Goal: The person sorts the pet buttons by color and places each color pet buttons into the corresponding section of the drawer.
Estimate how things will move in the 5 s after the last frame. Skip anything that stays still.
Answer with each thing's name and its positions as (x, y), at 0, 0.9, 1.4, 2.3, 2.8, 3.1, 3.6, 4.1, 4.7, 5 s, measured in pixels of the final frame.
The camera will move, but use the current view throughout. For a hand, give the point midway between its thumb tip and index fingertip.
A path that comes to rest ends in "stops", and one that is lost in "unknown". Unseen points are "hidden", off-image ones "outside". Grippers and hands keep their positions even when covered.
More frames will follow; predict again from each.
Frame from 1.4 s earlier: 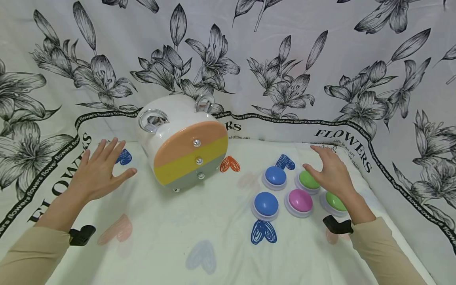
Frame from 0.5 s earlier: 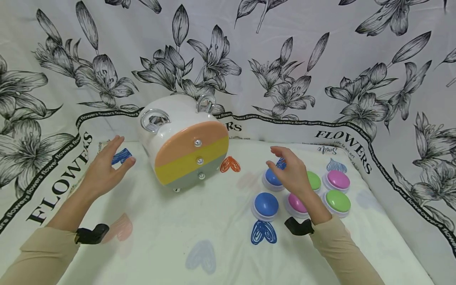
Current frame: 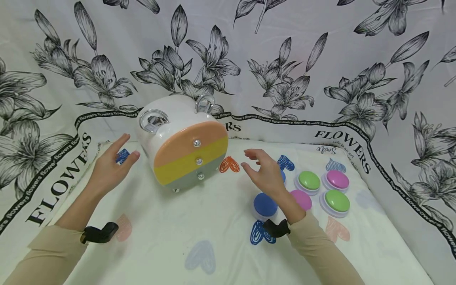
orange drawer: (191, 142) (191, 142) (191, 142) (190, 142) (192, 144) (193, 147) (195, 150) (198, 154) (201, 157) (201, 159)
left hand: (125, 142) (139, 128) (141, 125) (141, 124) unknown
right hand: (239, 158) (204, 150) (191, 144) (189, 142) (193, 145) (197, 149) (202, 155) (208, 164) (213, 171) (215, 174)

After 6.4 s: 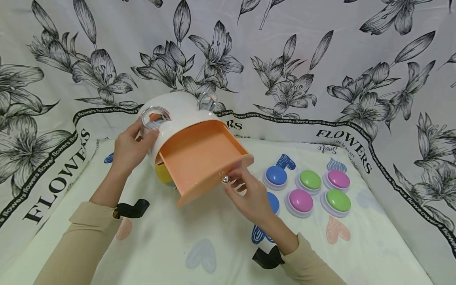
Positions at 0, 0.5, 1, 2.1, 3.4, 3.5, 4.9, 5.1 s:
blue pet button: (269, 203) (269, 203) (269, 203) (266, 205) (274, 179) (274, 175) (258, 132) (248, 131)
right hand: (221, 182) (241, 184) (258, 189) (264, 204) (272, 179) (273, 175) (256, 130) (246, 130)

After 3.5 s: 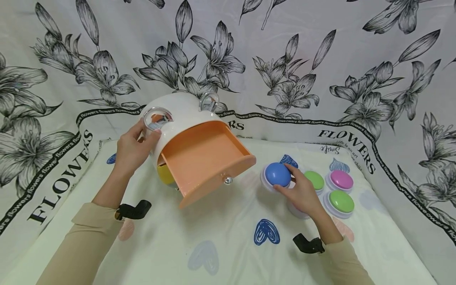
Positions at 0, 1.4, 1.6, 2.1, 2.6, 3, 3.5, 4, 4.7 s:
blue pet button: (276, 176) (260, 132) (250, 131) (221, 135) (196, 147) (189, 154) (185, 159) (186, 160) (188, 160)
right hand: (275, 175) (258, 130) (248, 130) (218, 134) (193, 145) (185, 152) (180, 156) (182, 156) (215, 131)

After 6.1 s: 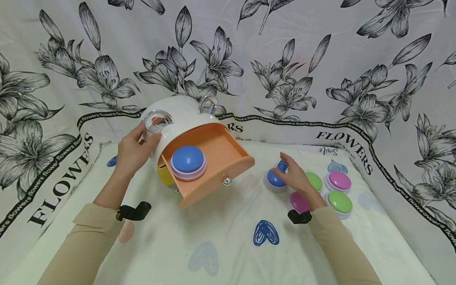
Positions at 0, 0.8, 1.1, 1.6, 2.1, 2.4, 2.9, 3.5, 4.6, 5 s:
blue pet button: (276, 179) (277, 178) (277, 179) (277, 178) (277, 168) (276, 160) (273, 149) (266, 137) (229, 138) (221, 142)
right hand: (272, 161) (274, 178) (275, 177) (274, 177) (275, 167) (275, 159) (271, 147) (263, 135) (225, 136) (216, 140)

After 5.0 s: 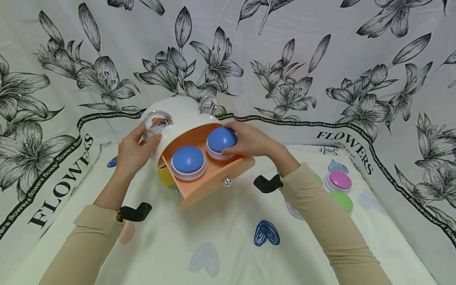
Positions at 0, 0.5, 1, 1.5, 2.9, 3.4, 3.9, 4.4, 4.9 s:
right hand: (217, 140) (213, 143) (213, 143) (214, 141) (247, 159) (230, 179) (221, 183) stops

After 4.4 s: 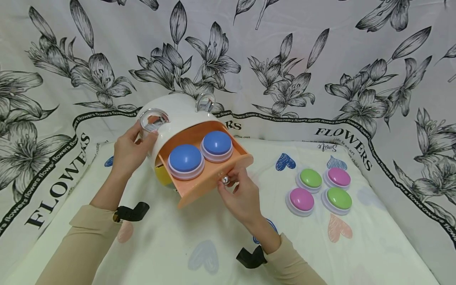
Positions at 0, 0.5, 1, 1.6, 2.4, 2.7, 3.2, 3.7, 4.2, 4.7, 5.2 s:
orange drawer: (204, 160) (204, 159) (202, 157) (197, 152) (193, 144) (191, 141) stops
right hand: (219, 181) (217, 178) (214, 170) (205, 157) (193, 147) (191, 144) (190, 143) (193, 148) (198, 161) (193, 163) (193, 161)

